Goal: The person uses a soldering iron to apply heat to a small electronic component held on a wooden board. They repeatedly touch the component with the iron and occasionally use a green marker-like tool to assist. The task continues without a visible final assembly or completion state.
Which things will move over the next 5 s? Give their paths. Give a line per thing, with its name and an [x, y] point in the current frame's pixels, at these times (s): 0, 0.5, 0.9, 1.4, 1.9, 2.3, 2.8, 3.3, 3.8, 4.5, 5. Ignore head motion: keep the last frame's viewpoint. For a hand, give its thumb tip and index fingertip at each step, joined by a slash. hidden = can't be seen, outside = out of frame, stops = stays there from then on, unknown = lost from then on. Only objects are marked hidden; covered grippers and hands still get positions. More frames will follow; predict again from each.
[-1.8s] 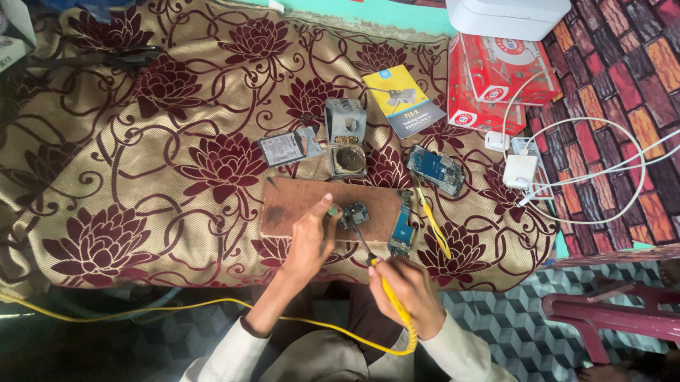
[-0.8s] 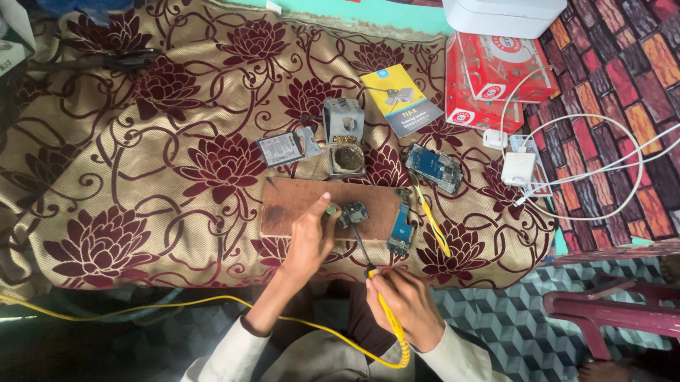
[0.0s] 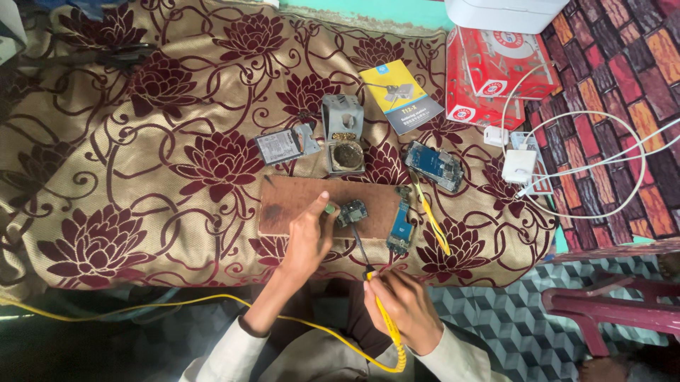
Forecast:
yellow soldering iron: [375, 286] [376, 280] [378, 278] [379, 273] [386, 272] stops
right hand: [370, 287]/[373, 284] [370, 281]/[373, 277] [372, 278]/[376, 274] [370, 270]/[375, 271] [377, 272]/[381, 270] [375, 272]/[380, 270] [376, 272]/[381, 271] [377, 271]/[382, 270] [377, 271]/[381, 271] [376, 271]/[380, 267] [380, 269]/[382, 265]

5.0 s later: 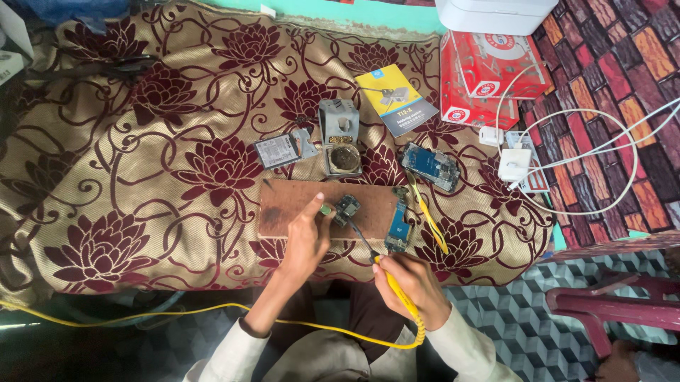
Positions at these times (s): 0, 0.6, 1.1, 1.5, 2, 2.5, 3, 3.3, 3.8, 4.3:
yellow soldering iron: [386, 271] [404, 245] [412, 235] [411, 238] [409, 239] [411, 237] [415, 234] stops
green-handled screwdriver: [328, 211] [327, 211] [328, 210] [327, 209] [326, 206] [315, 199] stops
left hand: [329, 214]/[319, 193] [330, 214]/[318, 192] [331, 212]/[318, 189] [331, 212]/[316, 190] [331, 211]/[315, 190] [318, 201]/[297, 183] [322, 204]/[304, 187] [322, 205]/[301, 180] [315, 202]/[291, 180] [323, 202]/[300, 190]
right hand: [377, 268]/[379, 264] [395, 247]/[401, 248] [406, 237]/[413, 240] [401, 237]/[410, 241] [400, 236]/[407, 239] [403, 235]/[412, 241] [408, 232]/[416, 236] stops

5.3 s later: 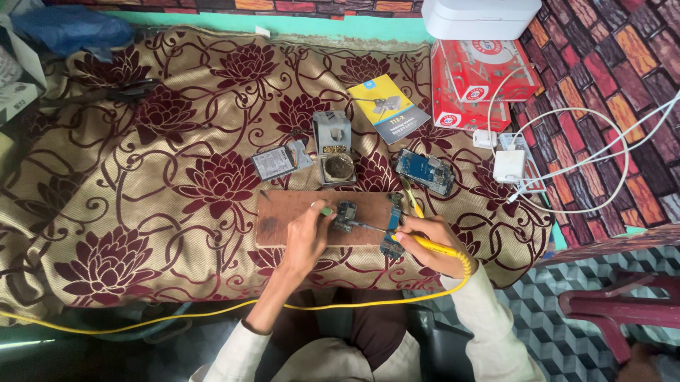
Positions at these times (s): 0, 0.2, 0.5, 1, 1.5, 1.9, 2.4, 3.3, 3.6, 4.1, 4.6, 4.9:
yellow soldering iron: [410, 239] [412, 238] [410, 239] [406, 238] [407, 239] [407, 240] [407, 240] [389, 197] [402, 209] [401, 247] [376, 264] [369, 275]
left hand: [329, 217]/[325, 202] [327, 217]/[323, 200] [326, 216]/[322, 199] [328, 215]/[322, 196] [331, 214]/[311, 198] [331, 215]/[308, 188] [333, 217]/[314, 191] stops
right hand: [399, 238]/[406, 239] [403, 237]/[406, 236] [399, 238]/[407, 239] [398, 238]/[408, 240] [398, 238]/[409, 241] [398, 240]/[408, 242] [400, 239]/[408, 243] [379, 189]/[384, 196] [395, 200]/[397, 205] [392, 241]/[398, 242] [369, 262]/[372, 260] [363, 274]/[364, 267]

